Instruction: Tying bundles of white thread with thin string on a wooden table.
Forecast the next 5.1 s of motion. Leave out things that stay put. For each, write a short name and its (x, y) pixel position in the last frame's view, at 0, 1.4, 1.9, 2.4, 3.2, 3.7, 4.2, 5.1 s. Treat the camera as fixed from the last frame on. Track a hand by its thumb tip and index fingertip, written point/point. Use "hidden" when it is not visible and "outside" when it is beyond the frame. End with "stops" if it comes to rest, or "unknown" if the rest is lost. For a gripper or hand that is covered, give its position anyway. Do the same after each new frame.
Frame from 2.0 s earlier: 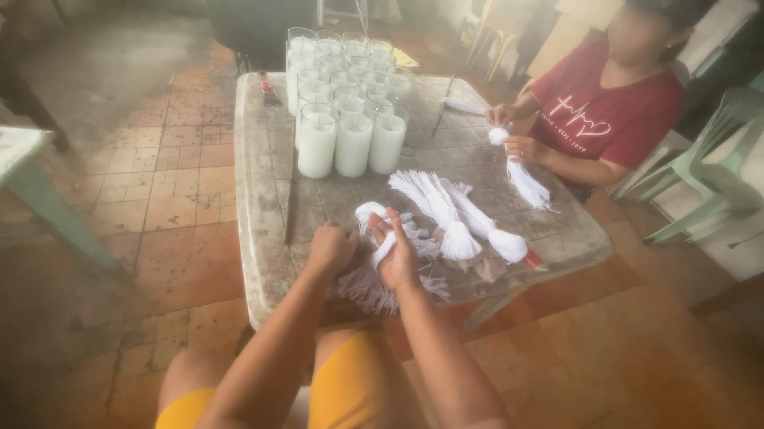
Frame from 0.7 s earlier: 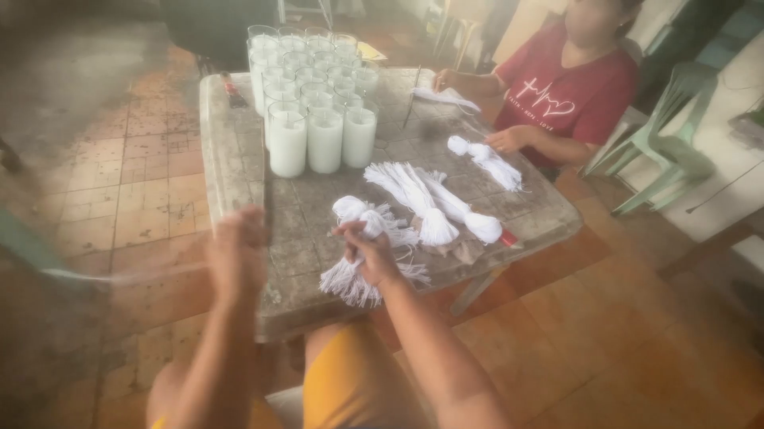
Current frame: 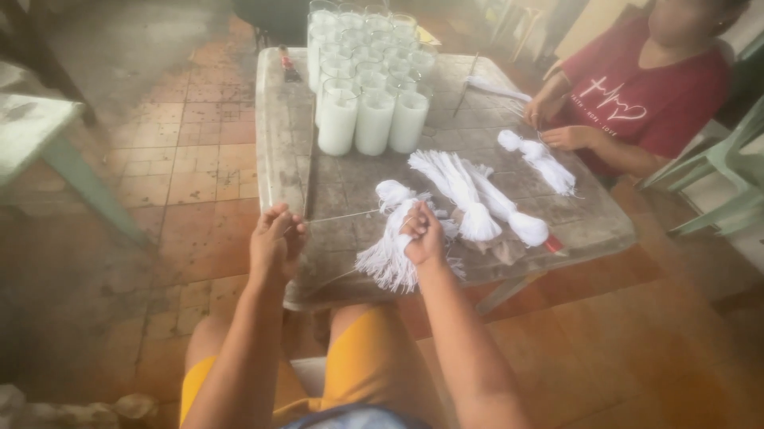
slim white thread bundle: (406, 242) (405, 238) (406, 236) (408, 235) (419, 236) (431, 217) (387, 249) (373, 278)
thin white string: (334, 218) (337, 275) (332, 274) (327, 227) (326, 227) (328, 255) (342, 256) (348, 241)
left hand: (290, 214)/(285, 207) (317, 312)/(319, 300) (310, 283)/(312, 285) (303, 238)/(304, 232) (260, 243)/(265, 247) (231, 255)/(241, 246) (350, 249)/(354, 246) (346, 243)/(345, 244)
right hand: (421, 200)/(423, 210) (423, 199)/(418, 203) (423, 199)/(419, 203) (422, 199)/(419, 204) (421, 204)/(420, 206) (400, 212)/(402, 214) (348, 246)/(350, 251) (359, 248)/(361, 248)

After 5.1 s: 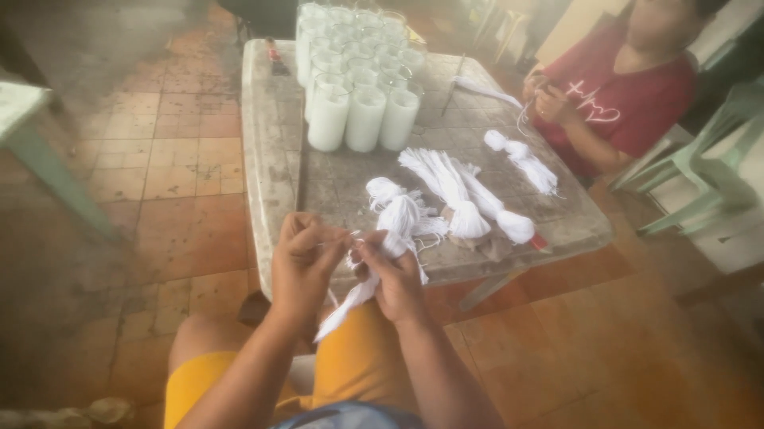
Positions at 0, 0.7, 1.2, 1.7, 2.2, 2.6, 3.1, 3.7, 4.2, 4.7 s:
slim white thread bundle: (375, 274) (390, 263) (377, 285) (482, 236) (410, 203) (429, 207) (427, 209) (438, 209) (406, 236) (417, 243)
thick knotted white thread bundle: (398, 217) (398, 217) (398, 217) (398, 217) (389, 237) (399, 234) (398, 236) (407, 237) (418, 228) (418, 228)
thin white string: (351, 237) (365, 245) (370, 256) (412, 241) hidden hidden hidden hidden hidden hidden
thin white string: hidden hidden hidden hidden hidden hidden (377, 205) (364, 214) (351, 224) (330, 221)
left hand: (350, 239)/(348, 241) (361, 250)/(359, 251) (368, 250)/(368, 251) (361, 249)/(360, 248) (361, 207)/(361, 199) (365, 204)/(363, 201) (373, 207)/(372, 205) (115, 182)/(126, 175) (385, 220)/(382, 224) (306, 212)/(302, 213)
right hand: (361, 245)/(362, 245) (369, 247)/(370, 248) (391, 255)/(387, 270) (535, 183)/(559, 169) (384, 208)/(404, 185) (405, 202)/(433, 174) (403, 206)/(429, 176) (416, 206)/(439, 182) (374, 229)/(375, 231) (426, 203)/(424, 211)

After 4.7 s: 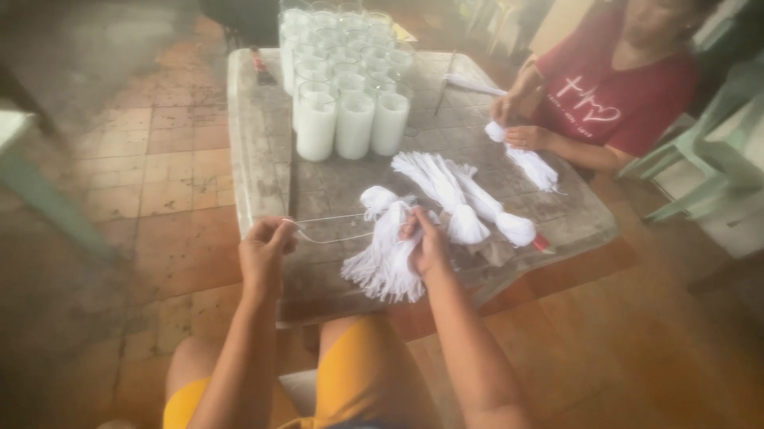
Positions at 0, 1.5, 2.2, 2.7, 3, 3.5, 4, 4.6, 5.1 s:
slim white thread bundle: (407, 247) (413, 239) (409, 243) (418, 236) (352, 273) (379, 273) (336, 342) (372, 281) (368, 290)
thin white string: (316, 230) (336, 229) (316, 222) (301, 271) (303, 296) (331, 287) (322, 295) (338, 269) (338, 266)
left hand: (291, 222)/(287, 223) (305, 232)/(308, 230) (241, 235)/(240, 236) (204, 277)/(212, 291) (327, 267)/(336, 252) (331, 288)/(332, 295) (334, 301)/(339, 302) (331, 283)/(328, 278) (333, 270)/(332, 278)
right hand: (414, 205)/(413, 214) (427, 208)/(426, 215) (410, 213)/(408, 220) (381, 245)/(385, 244) (318, 278)/(336, 267) (338, 286)/(344, 285) (327, 283)/(327, 289) (344, 271)/(340, 274) (345, 273)/(341, 268)

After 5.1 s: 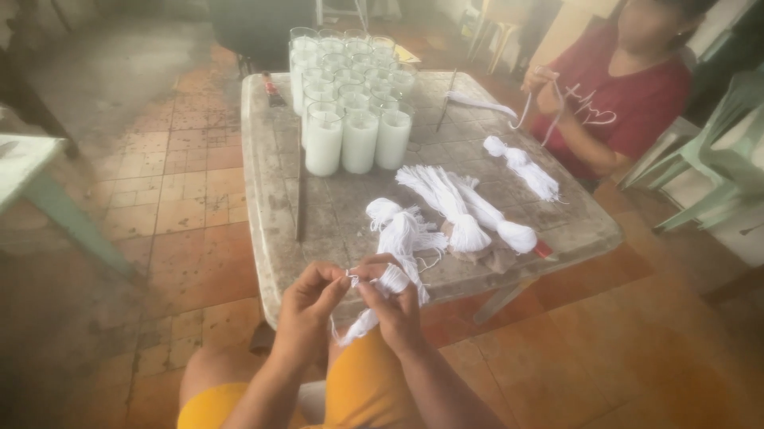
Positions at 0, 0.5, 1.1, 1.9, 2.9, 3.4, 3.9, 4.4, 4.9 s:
slim white thread bundle: (380, 298) (366, 305) (371, 314) (385, 282) (404, 226) (404, 225) (403, 228) (427, 221) (375, 239)
thick knotted white thread bundle: (396, 238) (396, 238) (396, 238) (396, 238) (374, 254) (373, 260) (374, 263) (390, 253) (384, 245)
thin white string: (351, 275) (361, 278) (356, 292) hidden hidden hidden hidden hidden hidden
thin white string: hidden hidden hidden hidden hidden hidden hidden (294, 245) (290, 274)
left hand: (346, 279)/(345, 287) (350, 283)/(352, 287) (343, 290)/(348, 289) (366, 303)/(375, 308) (347, 236)/(349, 229) (338, 236)/(344, 229) (344, 235)/(347, 231) (167, 233)/(171, 228) (345, 229)/(342, 228)
right hand: (357, 282)/(354, 277) (383, 265)/(380, 275) (366, 296)/(371, 309) (361, 292)/(379, 228) (374, 231)/(382, 209) (372, 234)/(378, 215) (370, 235)/(376, 215) (404, 221)/(421, 199) (342, 247)/(340, 243)

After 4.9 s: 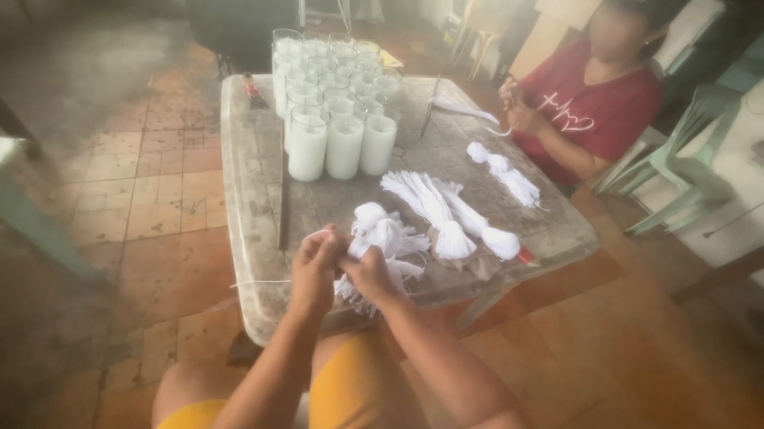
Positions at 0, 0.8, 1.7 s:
slim white thread bundle: (361, 247) (386, 254) (391, 253)
thin white string: (275, 282) (311, 251) (318, 257)
left hand: (330, 236)/(328, 236) (292, 243)/(290, 244) (294, 260)/(295, 264)
right hand: (328, 255)/(325, 250) (399, 213)/(396, 221) (406, 217)/(390, 209)

